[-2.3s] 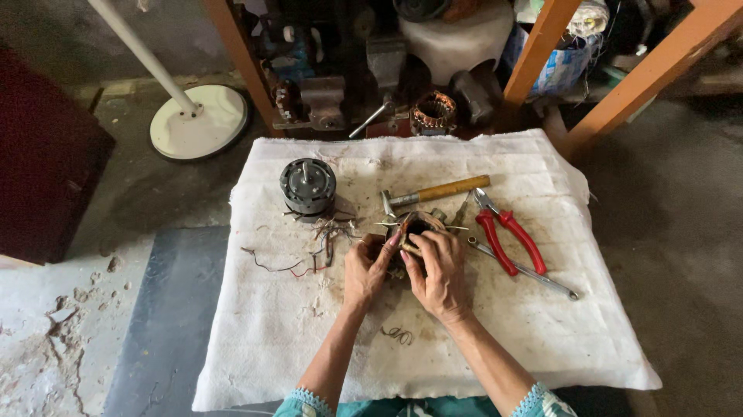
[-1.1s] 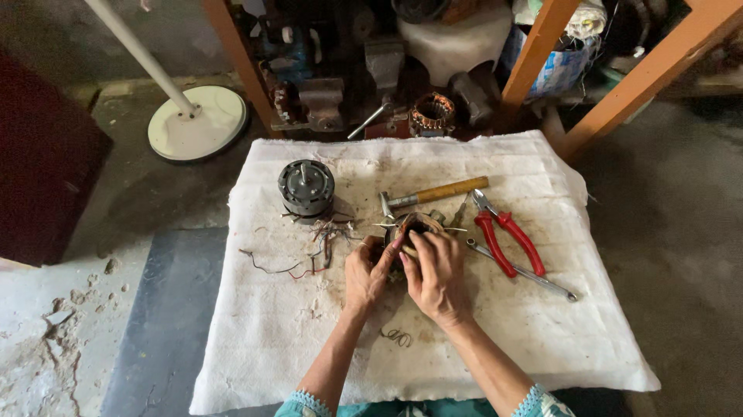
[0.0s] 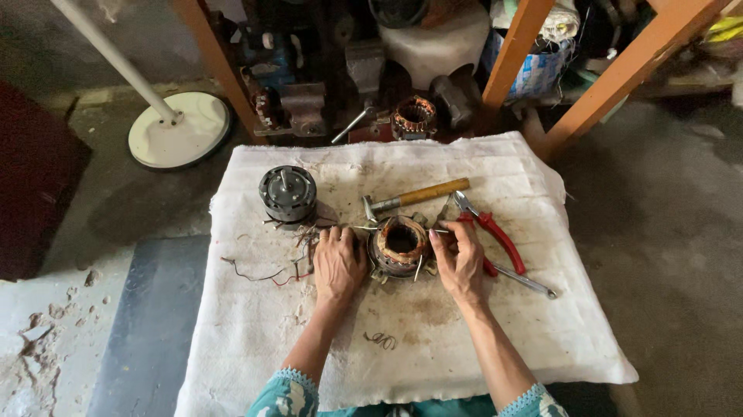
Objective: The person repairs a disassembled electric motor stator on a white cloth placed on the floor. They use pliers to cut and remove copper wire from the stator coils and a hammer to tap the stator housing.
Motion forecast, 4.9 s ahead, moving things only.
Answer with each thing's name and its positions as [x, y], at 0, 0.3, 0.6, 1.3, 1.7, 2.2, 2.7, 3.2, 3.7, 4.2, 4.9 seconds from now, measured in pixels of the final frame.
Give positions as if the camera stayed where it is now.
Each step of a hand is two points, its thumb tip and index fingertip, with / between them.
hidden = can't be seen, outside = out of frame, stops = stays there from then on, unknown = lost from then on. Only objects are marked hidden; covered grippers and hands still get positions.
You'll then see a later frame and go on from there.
right hand: [434, 232]/[444, 226] [442, 229]/[443, 232] [445, 229]/[444, 232] [468, 223]/[466, 223] [482, 222]/[470, 224] [458, 225]/[456, 229] [477, 223]/[464, 224] [413, 290]/[415, 270] [424, 279]/[428, 272] [463, 261]/[462, 262] [484, 252]/[480, 254]

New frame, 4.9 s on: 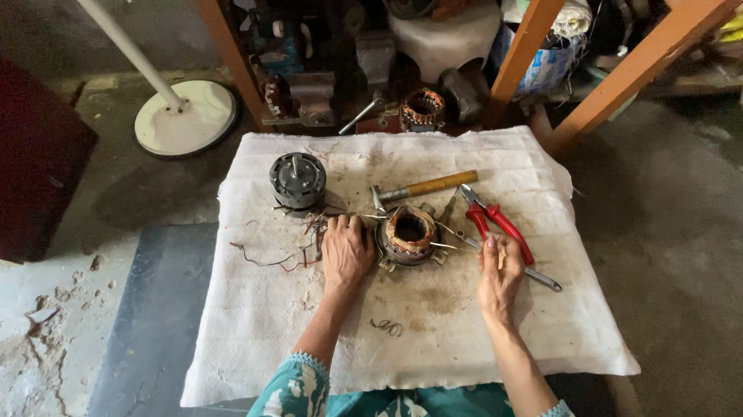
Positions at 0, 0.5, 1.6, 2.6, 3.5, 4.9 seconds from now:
left hand: [367, 228]/[357, 226] [368, 230]/[356, 227] [366, 228]/[358, 211] [361, 221]/[362, 214] [346, 209]/[346, 198] [359, 205]/[342, 192]
right hand: [493, 241]/[488, 244] [464, 238]/[463, 240] [473, 246]/[474, 249] [457, 236]/[466, 253] [454, 240]/[459, 250] [453, 239]/[460, 246]

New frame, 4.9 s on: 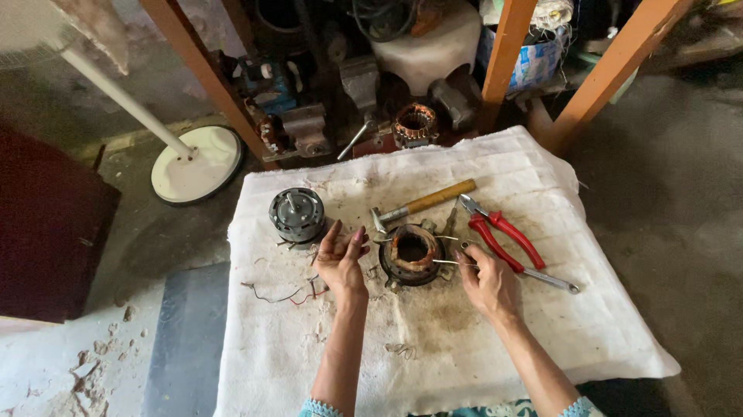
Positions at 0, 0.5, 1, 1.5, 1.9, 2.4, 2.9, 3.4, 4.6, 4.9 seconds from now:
left hand: [358, 233]/[341, 221] [352, 234]/[345, 231] [351, 231]/[349, 234] [390, 254]/[327, 235] [398, 247]/[358, 235] [391, 245]/[376, 239] [376, 268]/[373, 253] [373, 258]/[369, 247] [366, 242]/[355, 232] [366, 243]/[357, 235]
right hand: [458, 254]/[467, 260] [459, 256]/[465, 261] [458, 255]/[467, 258] [459, 254]/[466, 257] [457, 255]/[465, 257] [458, 255]/[466, 256] [458, 252]/[465, 257] [459, 252]/[466, 255] [506, 247]/[513, 245] [496, 243]/[515, 223]

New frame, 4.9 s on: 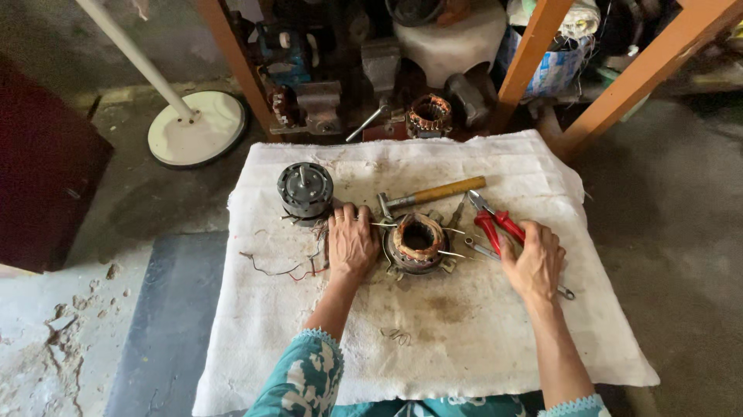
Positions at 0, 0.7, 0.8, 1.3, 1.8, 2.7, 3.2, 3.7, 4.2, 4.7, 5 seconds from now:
red-handled cutting pliers: [498, 226] [502, 220] [511, 217] [477, 230] [462, 239] stops
right hand: [501, 240]/[522, 223] [500, 231]/[511, 227] [511, 229]/[519, 227] [487, 231]/[497, 227] [410, 221]/[408, 208] [408, 221]/[405, 216] [412, 216]/[412, 212] [406, 222]/[403, 216] [411, 219]/[415, 213] [416, 216]/[419, 210] [408, 229]/[407, 215]

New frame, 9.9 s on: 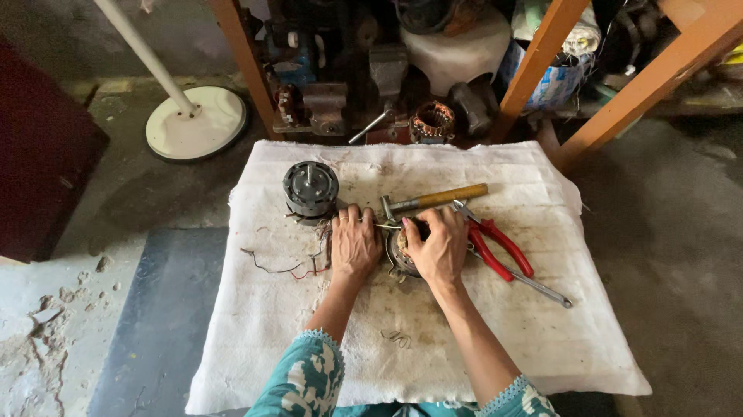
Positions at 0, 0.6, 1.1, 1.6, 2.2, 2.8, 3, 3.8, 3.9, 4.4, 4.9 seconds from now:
right hand: [406, 221]/[421, 220] [414, 217]/[422, 217] [417, 216]/[426, 216] [420, 216]/[424, 220] [416, 213]/[423, 214] [418, 211]/[424, 215] [418, 210]/[423, 215] [413, 238]/[426, 218] [417, 236]/[425, 216] [420, 231]/[422, 217] [413, 226]/[420, 217]

